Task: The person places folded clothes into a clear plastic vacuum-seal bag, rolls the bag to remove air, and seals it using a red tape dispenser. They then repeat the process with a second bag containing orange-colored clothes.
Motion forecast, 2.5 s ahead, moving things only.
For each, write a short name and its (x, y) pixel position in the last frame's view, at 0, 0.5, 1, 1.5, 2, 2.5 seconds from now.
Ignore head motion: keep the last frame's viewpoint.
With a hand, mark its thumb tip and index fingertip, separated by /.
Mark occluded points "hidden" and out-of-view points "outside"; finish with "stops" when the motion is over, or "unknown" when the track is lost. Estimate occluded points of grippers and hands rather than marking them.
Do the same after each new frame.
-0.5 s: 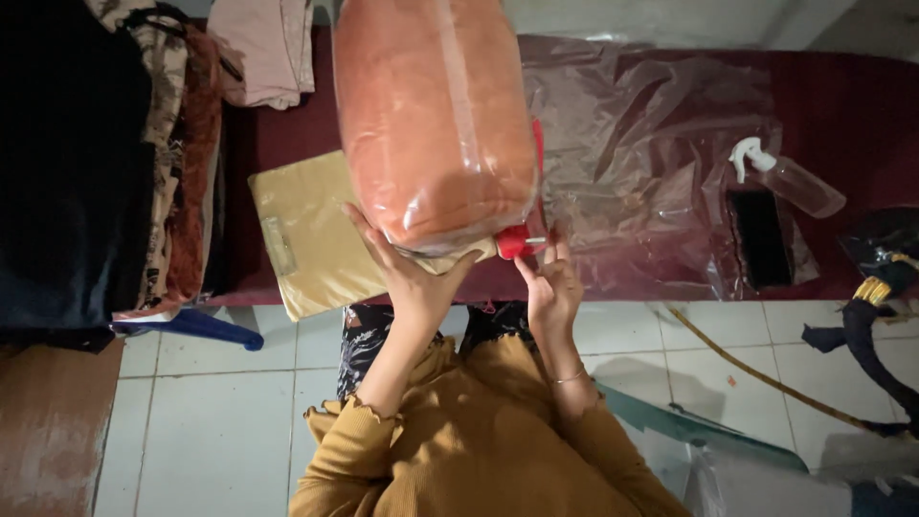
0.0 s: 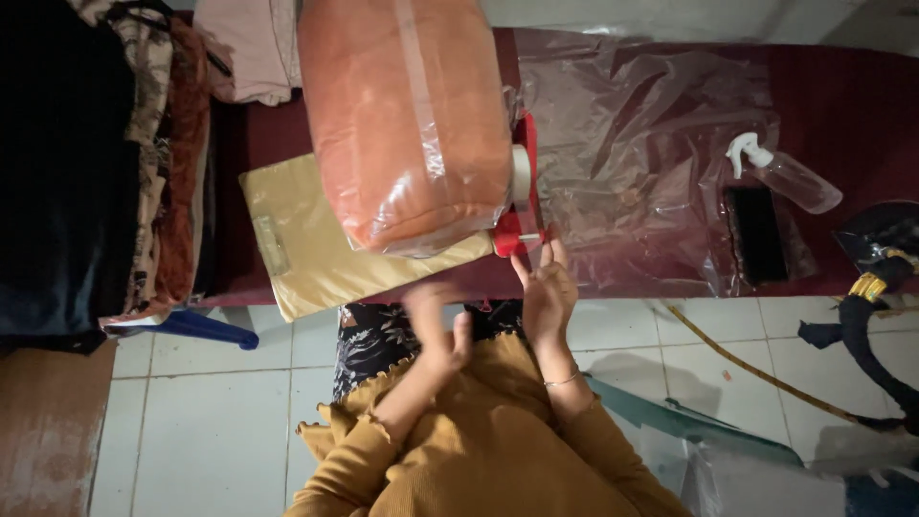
clear plastic bag of orange folded clothes: (406, 122) (350, 132) (337, 123) (476, 117) stops
left hand: (474, 303)/(458, 291) (423, 290)/(374, 265) (416, 243)/(390, 219) (466, 237)/(381, 171) (477, 243)/(373, 174) (460, 280)/(431, 250)

